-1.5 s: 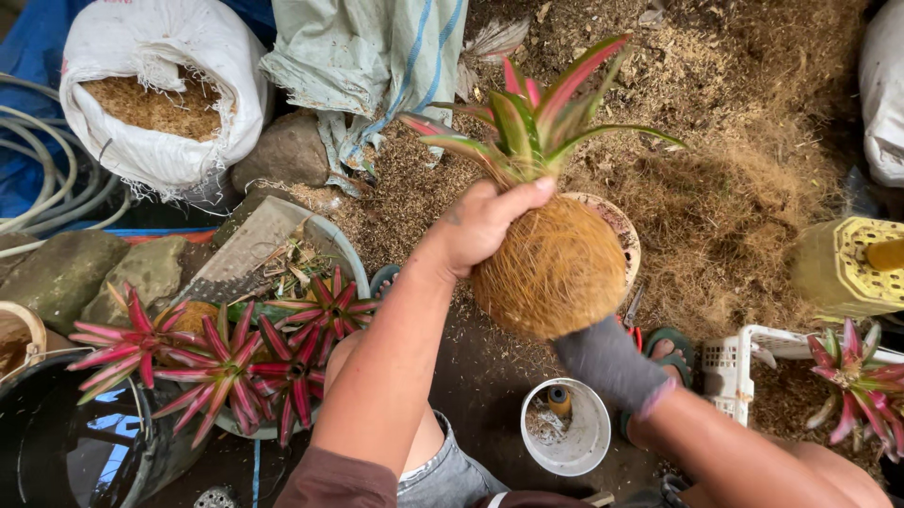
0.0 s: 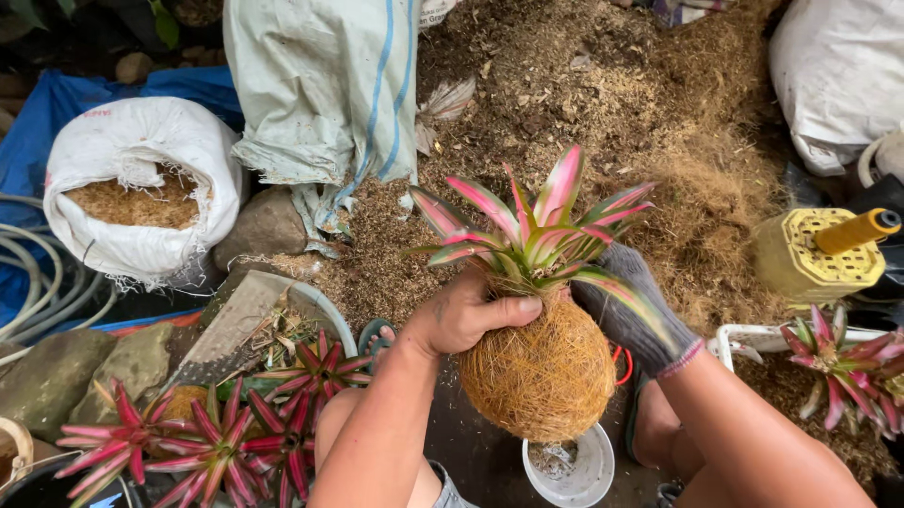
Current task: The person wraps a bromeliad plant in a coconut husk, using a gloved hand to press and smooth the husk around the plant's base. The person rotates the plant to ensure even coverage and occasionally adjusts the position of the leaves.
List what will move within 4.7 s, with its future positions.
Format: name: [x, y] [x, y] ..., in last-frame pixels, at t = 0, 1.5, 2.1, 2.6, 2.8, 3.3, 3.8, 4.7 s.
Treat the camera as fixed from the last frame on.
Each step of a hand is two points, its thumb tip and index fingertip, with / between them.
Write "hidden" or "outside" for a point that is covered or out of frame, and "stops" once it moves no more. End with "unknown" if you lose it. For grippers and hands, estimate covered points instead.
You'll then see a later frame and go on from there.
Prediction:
bromeliad in coconut husk ball: [537, 346] [552, 317] [524, 275] [552, 325] [535, 285] [536, 317] [527, 280] [530, 282]
left hand: [531, 308]/[551, 279] [529, 291]/[540, 279] [504, 226]/[504, 221] [555, 271]/[561, 249] [519, 232]/[527, 221] [543, 257]/[543, 241] [524, 223]/[520, 232] [533, 232]/[520, 233]
right hand: [567, 283]/[557, 266] [611, 243]/[600, 235] [526, 386]/[520, 366] [572, 267]/[565, 251] [540, 342]/[529, 317] [577, 269]/[575, 256] [523, 388]/[516, 368] [524, 376]/[521, 362]

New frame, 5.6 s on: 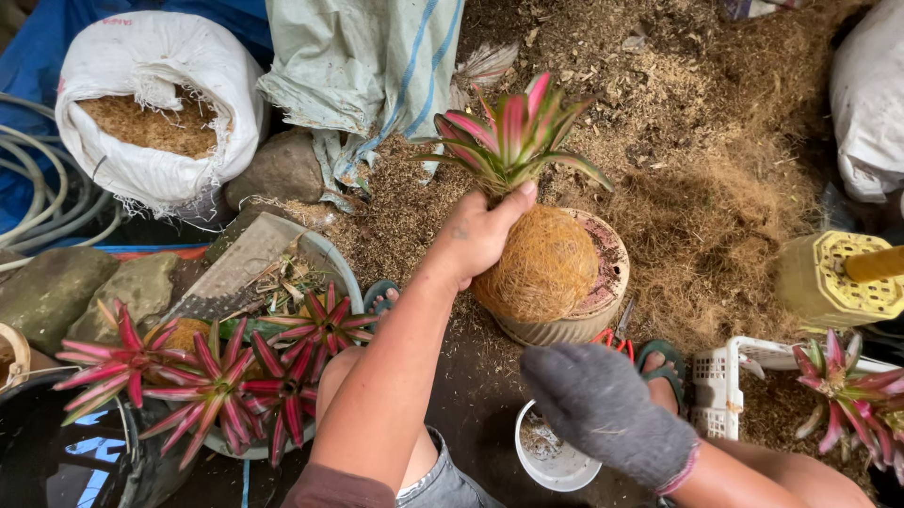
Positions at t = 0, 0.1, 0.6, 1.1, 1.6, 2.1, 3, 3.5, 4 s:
bromeliad in coconut husk ball: [537, 250] [545, 263] [560, 281] [558, 310] [552, 274] [558, 314] [551, 303] [576, 312] [581, 316]
left hand: [535, 187]/[538, 183] [551, 206]/[545, 210] [559, 224]/[576, 214] [581, 252]/[584, 224] [539, 217]/[557, 207] [572, 258]/[587, 235] [571, 247]/[583, 228] [564, 251]/[568, 235] [576, 277]/[587, 254]
right hand: [532, 383]/[527, 367] [566, 333]/[562, 324] [560, 324]/[542, 297] [600, 290]/[596, 271] [549, 332]/[536, 307] [608, 275]/[607, 260] [609, 306]/[606, 292] [633, 242]/[622, 240] [651, 240]/[642, 230]

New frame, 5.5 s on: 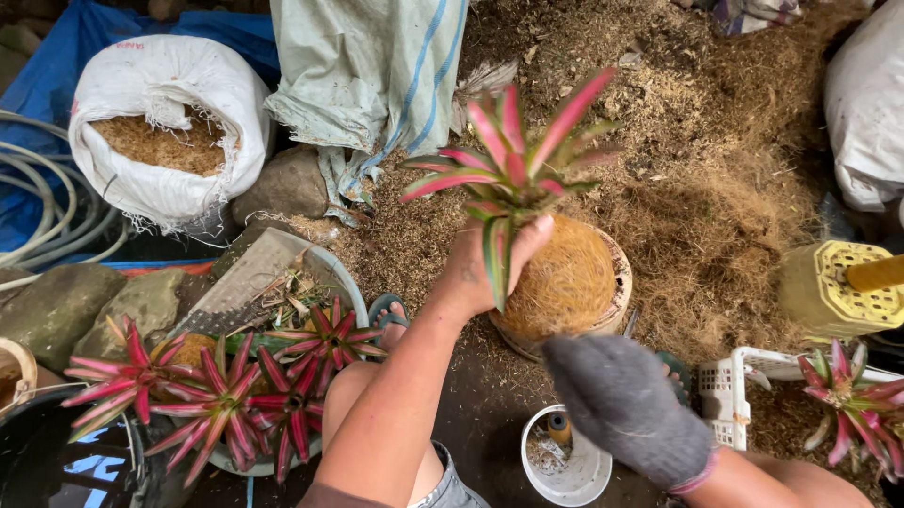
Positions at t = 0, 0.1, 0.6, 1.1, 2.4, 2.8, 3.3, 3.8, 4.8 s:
bromeliad in coconut husk ball: [552, 265] [560, 281] [566, 278] [574, 318] [550, 266] [561, 307] [548, 275] [579, 338] [581, 341]
left hand: [549, 225]/[548, 223] [568, 243]/[567, 233] [558, 224]/[570, 212] [586, 269]/[591, 249] [523, 208]/[552, 212] [572, 255]/[583, 228] [533, 218]/[553, 214] [587, 281]/[603, 262] [578, 270]/[588, 259]
right hand: [556, 370]/[547, 350] [592, 336]/[583, 316] [564, 327]/[551, 310] [623, 270]/[620, 247] [546, 388]/[533, 361] [618, 319]/[609, 289] [556, 392]/[538, 361] [608, 264]/[603, 252] [632, 253]/[620, 245]

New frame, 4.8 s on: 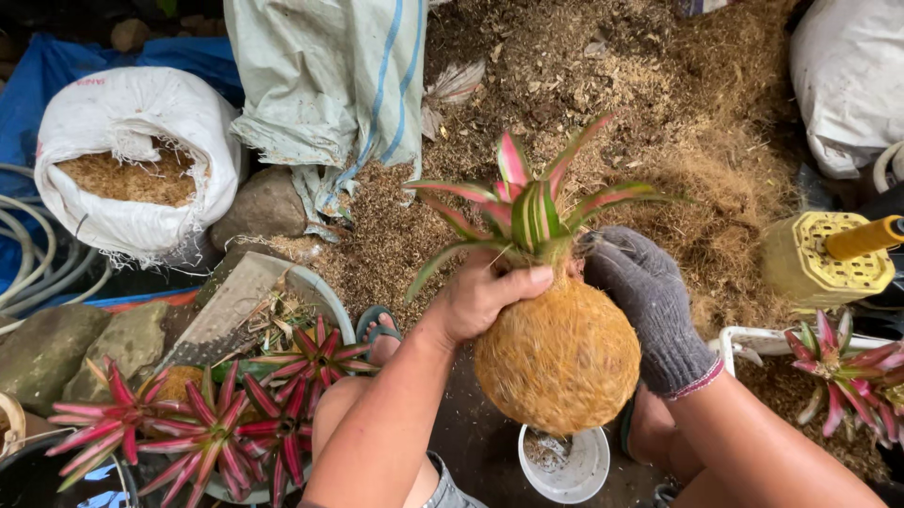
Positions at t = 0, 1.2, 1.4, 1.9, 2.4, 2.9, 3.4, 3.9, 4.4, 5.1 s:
bromeliad in coconut husk ball: [555, 339] [526, 263] [509, 257] [535, 302] [523, 275] [524, 306] [506, 269] [529, 316] [506, 260] [547, 319]
left hand: [545, 269]/[557, 255] [499, 218]/[516, 203] [491, 209]/[500, 203] [546, 251]/[547, 239] [505, 224]/[524, 202] [533, 256]/[536, 230] [491, 215]/[508, 201] [540, 259]/[544, 191] [481, 201]/[498, 198] [556, 268]/[563, 248]
right hand: [601, 245]/[589, 238] [540, 334]/[521, 315] [526, 373]/[520, 352] [583, 259]/[581, 245] [549, 328]/[534, 299] [579, 302]/[573, 281] [535, 358]/[519, 338] [585, 271]/[580, 249] [528, 388]/[513, 361] [585, 243]/[579, 229]

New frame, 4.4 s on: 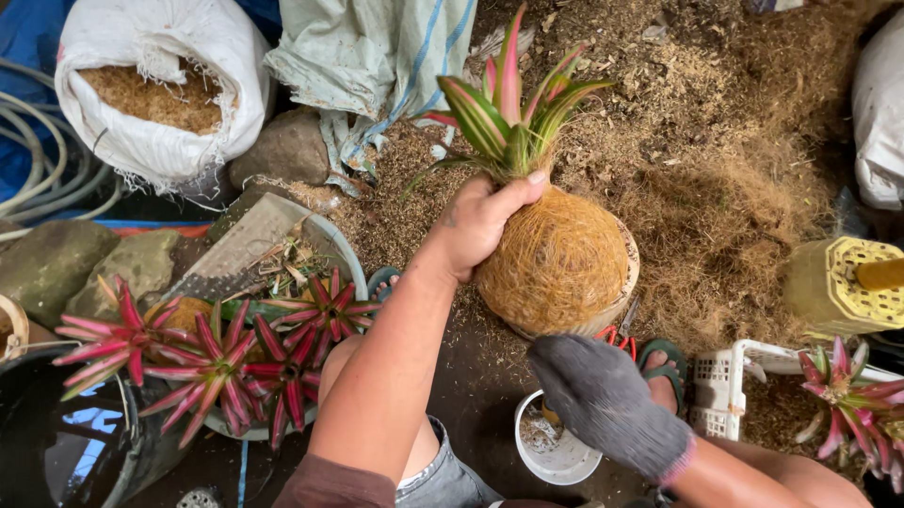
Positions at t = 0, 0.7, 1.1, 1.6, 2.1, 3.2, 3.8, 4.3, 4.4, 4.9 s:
bromeliad in coconut husk ball: [549, 247] [585, 314] [560, 258] [547, 247] [595, 315] [586, 315] [581, 316] [604, 320] [592, 292] [564, 279]
left hand: [537, 180]/[552, 180] [608, 263]/[613, 243] [552, 189]/[569, 178] [546, 187]/[550, 197] [611, 258]/[623, 220] [612, 264]/[615, 242] [588, 260]/[597, 252] [599, 274]/[624, 252] [584, 242]/[598, 191] [579, 244]/[573, 224]
right hand: [546, 380]/[536, 351] [633, 243]/[629, 227] [554, 313]/[540, 296] [579, 357]/[575, 330] [620, 236]/[607, 225] [634, 260]/[636, 239] [649, 234]/[636, 233] [602, 263]/[592, 255] [577, 300]/[575, 273] [591, 341]/[585, 321]

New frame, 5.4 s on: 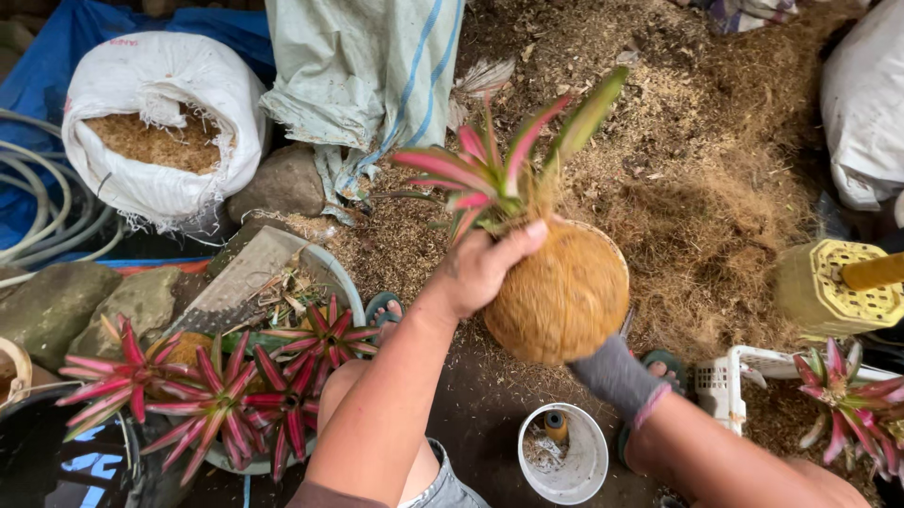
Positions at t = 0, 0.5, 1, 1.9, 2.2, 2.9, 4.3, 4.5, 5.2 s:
bromeliad in coconut husk ball: [554, 277] [560, 315] [539, 265] [541, 272] [523, 262] [538, 288] [556, 289] [537, 270] [546, 286]
left hand: [540, 228]/[555, 210] [573, 271]/[579, 247] [533, 209]/[539, 204] [507, 215]/[540, 202] [499, 202]/[507, 199] [517, 239]/[541, 227] [538, 246]/[551, 227] [527, 228]/[525, 177] [528, 239]/[547, 215]
right hand: [559, 339]/[545, 311] [606, 269]/[605, 256] [540, 360]/[524, 340] [562, 321]/[534, 302] [556, 379]/[551, 357] [550, 395]/[528, 362] [552, 327]/[534, 305] [533, 398]/[529, 373] [535, 347]/[524, 305]

